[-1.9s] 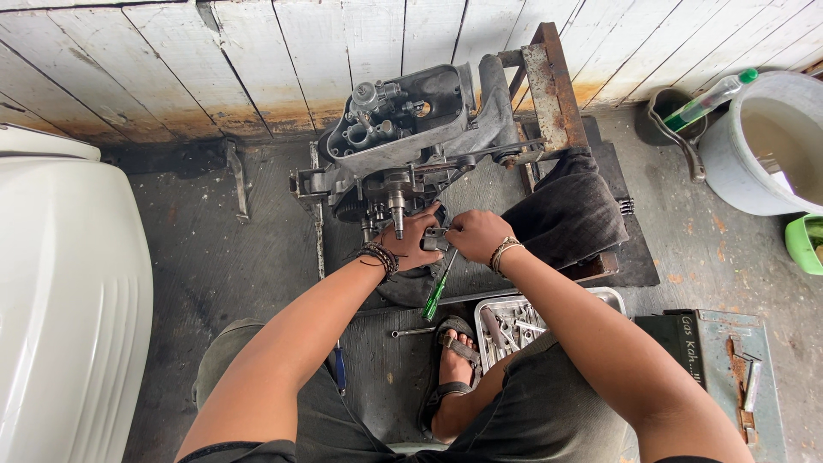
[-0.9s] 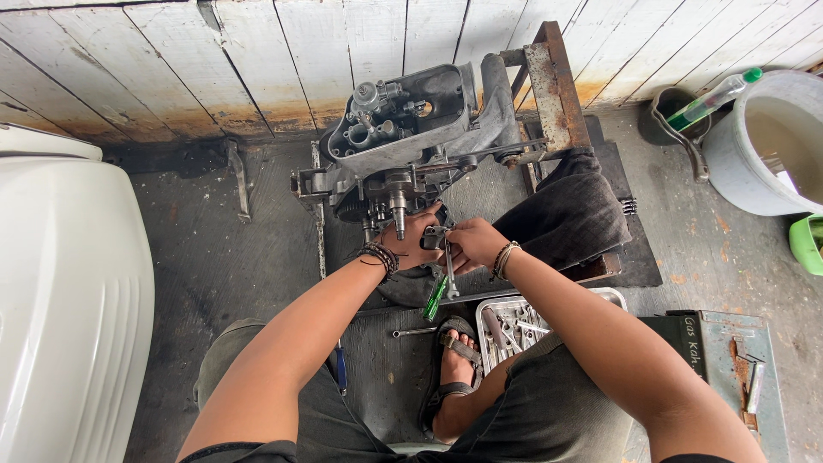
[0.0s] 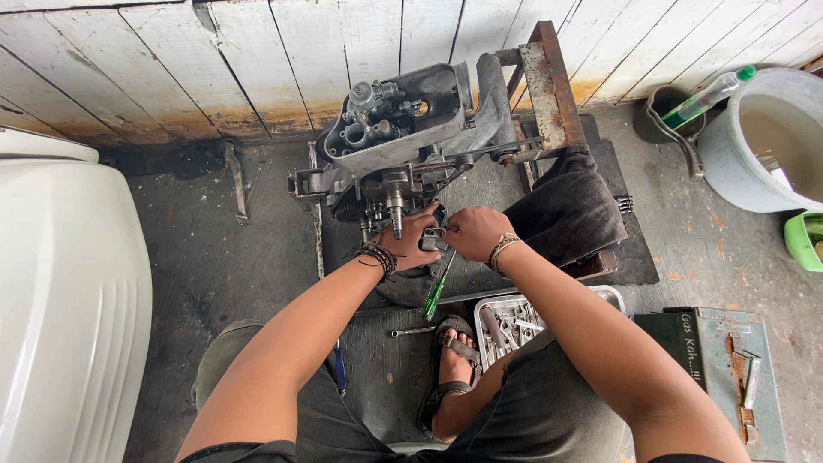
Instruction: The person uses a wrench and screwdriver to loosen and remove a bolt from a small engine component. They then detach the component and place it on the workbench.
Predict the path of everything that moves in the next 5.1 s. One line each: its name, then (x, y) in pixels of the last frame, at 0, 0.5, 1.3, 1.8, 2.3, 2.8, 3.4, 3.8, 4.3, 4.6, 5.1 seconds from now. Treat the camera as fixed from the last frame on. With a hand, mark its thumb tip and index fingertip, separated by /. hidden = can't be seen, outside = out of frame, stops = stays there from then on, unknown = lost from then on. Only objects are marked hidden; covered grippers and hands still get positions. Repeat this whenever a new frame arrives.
silver combination wrench: (453, 230) (461, 260) (456, 241) (453, 229) (462, 257) (457, 263) (455, 231) (458, 230) (464, 254) (452, 256) (452, 229)
left hand: (438, 252)/(437, 233) (443, 244)/(439, 228) (442, 246)/(439, 229) (443, 248)/(440, 231) (442, 247)/(438, 230) (439, 248)/(436, 231) (441, 249)/(440, 230) (440, 250)/(440, 232) (446, 244)/(443, 204) (444, 243)/(442, 204) (448, 246)/(442, 225)
right hand: (448, 234)/(455, 241) (448, 234)/(443, 244) (450, 233)/(446, 242) (451, 228)/(451, 240) (449, 233)/(444, 245) (445, 237)/(440, 245) (449, 234)/(452, 241) (451, 236)/(457, 238) (452, 225)/(445, 229) (444, 224)/(437, 233) (451, 223)/(452, 233)

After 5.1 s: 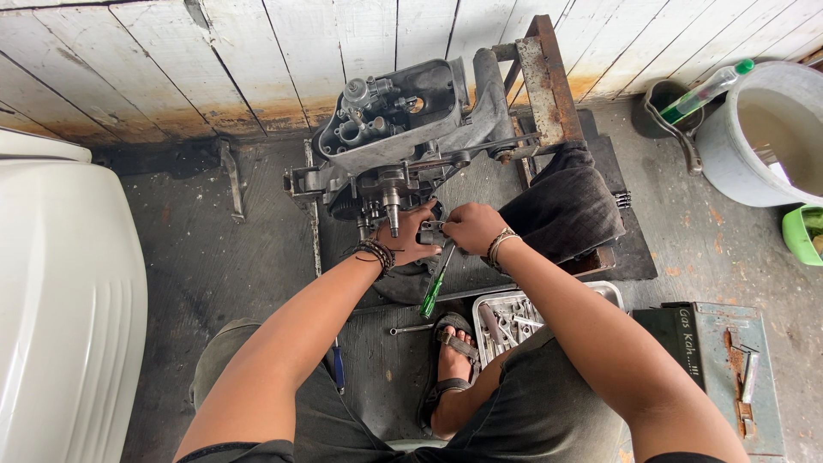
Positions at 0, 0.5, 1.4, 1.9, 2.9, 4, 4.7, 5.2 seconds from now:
silver combination wrench: (449, 226) (455, 220) (460, 256) (453, 223) (444, 260) (464, 239) (451, 261) (446, 227)

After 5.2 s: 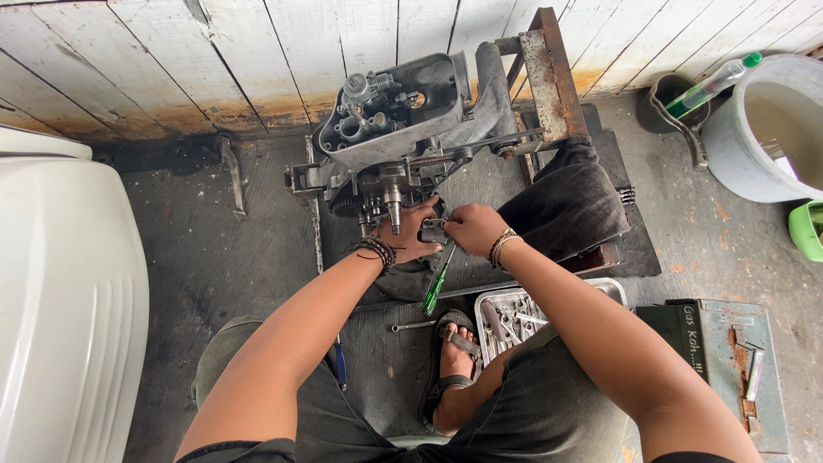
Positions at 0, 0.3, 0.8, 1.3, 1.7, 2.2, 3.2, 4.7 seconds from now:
silver combination wrench: (449, 224) (454, 220) (464, 254) (447, 258) (448, 224) (452, 222) (463, 256) (441, 257)

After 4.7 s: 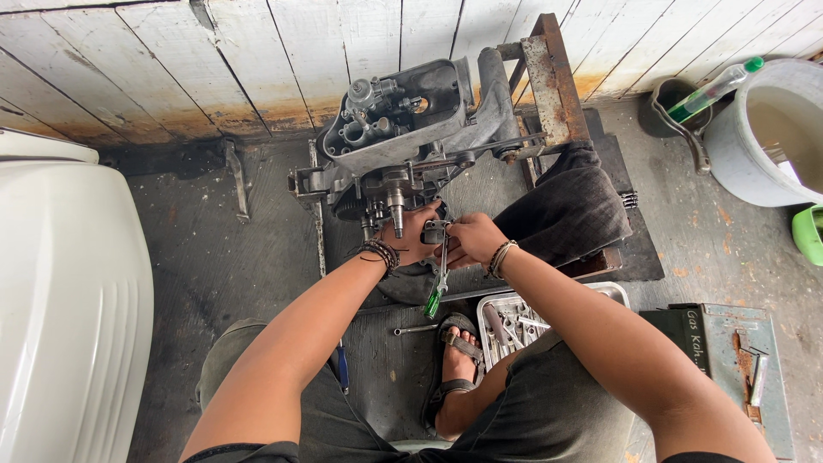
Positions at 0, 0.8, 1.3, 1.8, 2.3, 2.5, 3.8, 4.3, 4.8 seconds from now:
silver combination wrench: (444, 261) (458, 220) (459, 229) (458, 250) (457, 217) (458, 213) (457, 221) (464, 207) (461, 241)
left hand: (439, 241)/(436, 228) (448, 242)/(441, 225) (448, 242)/(441, 203) stops
right hand: (444, 229)/(441, 236) (454, 219)/(456, 224) (448, 216)/(449, 224) (445, 217)/(445, 224) (452, 217)/(455, 221) (456, 212)/(455, 219) (452, 216)/(454, 222) (460, 208)/(458, 215) (445, 219)/(445, 228)

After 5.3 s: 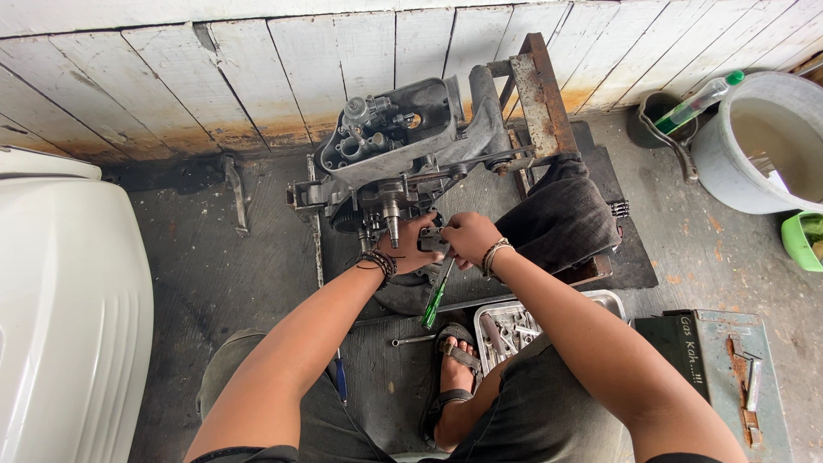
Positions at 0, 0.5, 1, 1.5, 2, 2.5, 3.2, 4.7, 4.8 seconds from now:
silver combination wrench: (450, 234) (452, 226) (457, 245) (455, 260) (452, 228) (460, 260) (451, 227) stops

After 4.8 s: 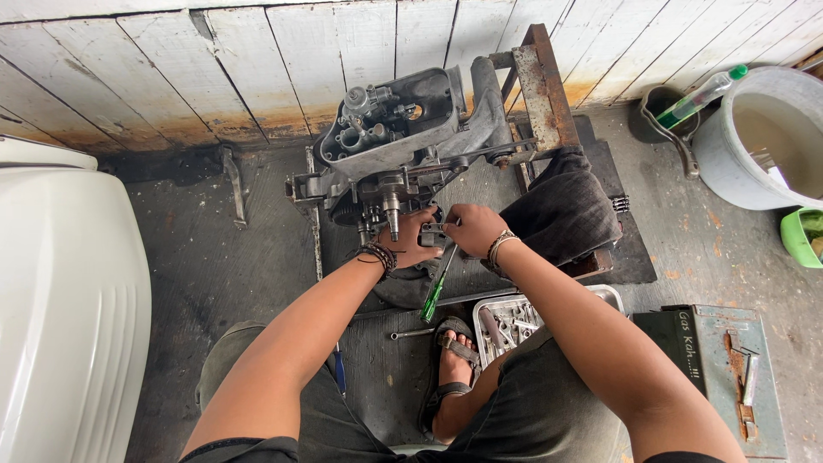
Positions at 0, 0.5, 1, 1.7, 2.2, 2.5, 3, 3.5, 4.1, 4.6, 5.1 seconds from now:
silver combination wrench: (451, 225) (456, 223) (454, 225) (456, 255) (451, 225) (454, 224) (463, 250) (449, 226) (456, 219) (463, 252) (450, 224)
left hand: (442, 245)/(437, 227) (446, 245)/(438, 227) (444, 244)/(440, 213) (440, 245)/(437, 207) (442, 245)/(436, 227) (443, 246)/(437, 228) (440, 243)/(434, 225) (441, 245)/(436, 228) (443, 246)/(437, 227) (440, 244)/(437, 220) (442, 244)/(436, 228)

